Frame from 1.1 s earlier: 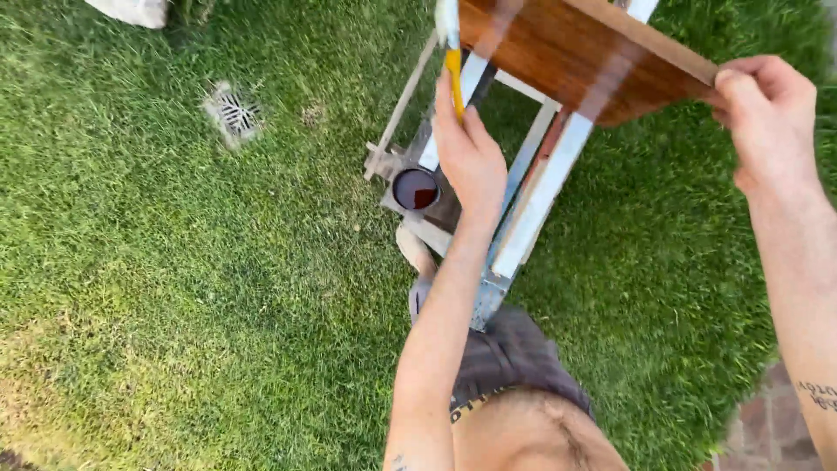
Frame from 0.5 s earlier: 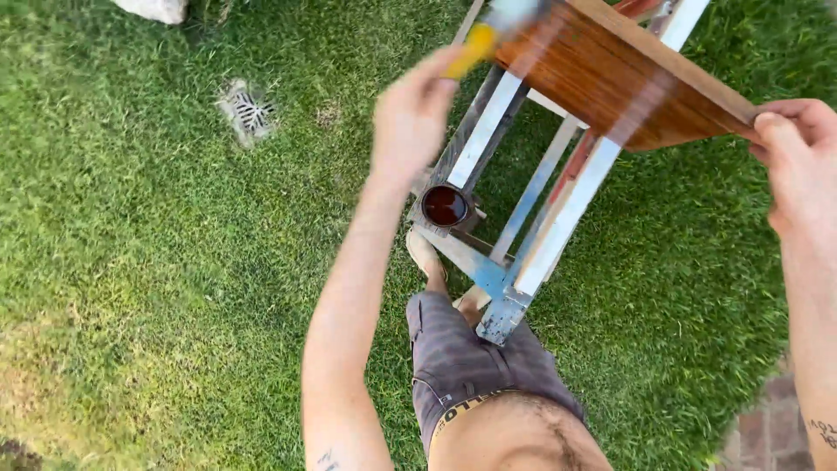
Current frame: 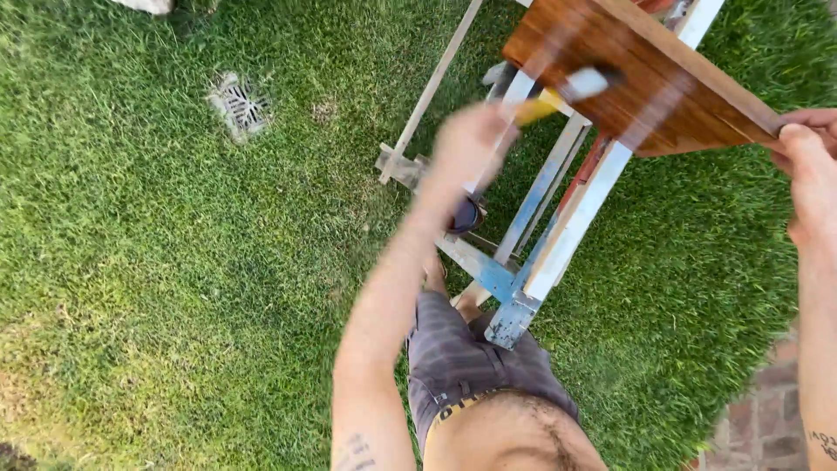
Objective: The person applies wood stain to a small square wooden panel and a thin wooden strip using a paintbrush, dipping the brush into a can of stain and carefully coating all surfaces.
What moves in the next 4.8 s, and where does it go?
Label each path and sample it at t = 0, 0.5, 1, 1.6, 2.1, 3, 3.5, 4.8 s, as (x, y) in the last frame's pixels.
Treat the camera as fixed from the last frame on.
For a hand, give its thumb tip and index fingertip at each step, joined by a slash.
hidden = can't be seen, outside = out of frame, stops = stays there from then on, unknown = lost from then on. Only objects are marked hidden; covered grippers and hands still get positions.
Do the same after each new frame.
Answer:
yellow-handled paintbrush: (555, 97) (542, 104) (532, 109) (620, 168) (721, 198) (725, 172) (793, 205) outside
square stained wooden panel: (628, 79) (636, 77) (639, 79) (635, 84) (663, 81) (697, 83) (712, 92) (689, 83)
left hand: (506, 132)/(526, 103) (497, 130)/(516, 110) (489, 125)/(505, 110) (609, 227)/(603, 191) (716, 264)/(706, 224) (701, 248)/(708, 200) (755, 275)/(786, 217) (777, 82)/(795, 34)
right hand: (787, 131)/(782, 124) (787, 130)/(783, 128) (791, 125)/(792, 118) (782, 138)/(785, 126) (803, 138)/(796, 134) outside/(826, 129) outside/(834, 136) outside/(819, 136)

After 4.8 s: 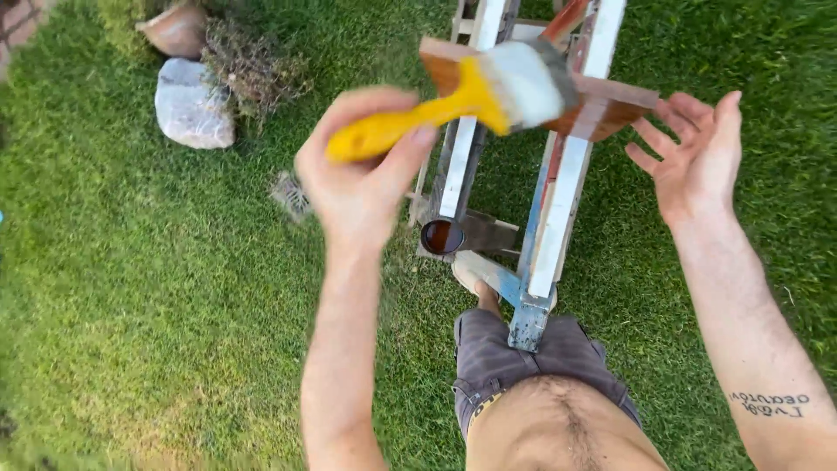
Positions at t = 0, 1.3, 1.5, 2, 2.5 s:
yellow-handled paintbrush: (473, 94) (424, 228) (436, 240) stops
square stained wooden panel: (539, 94) (529, 98) (532, 102) (529, 91) (526, 80)
left hand: (430, 127)/(414, 104) (384, 238)/(392, 230) (401, 256)/(406, 245) (343, 240)/(347, 242) (408, 83)/(411, 55)
right hand: (736, 102)/(673, 95) (679, 109)/(652, 101) (673, 111)/(650, 106) (705, 100)/(653, 97) (673, 123)/(643, 107)

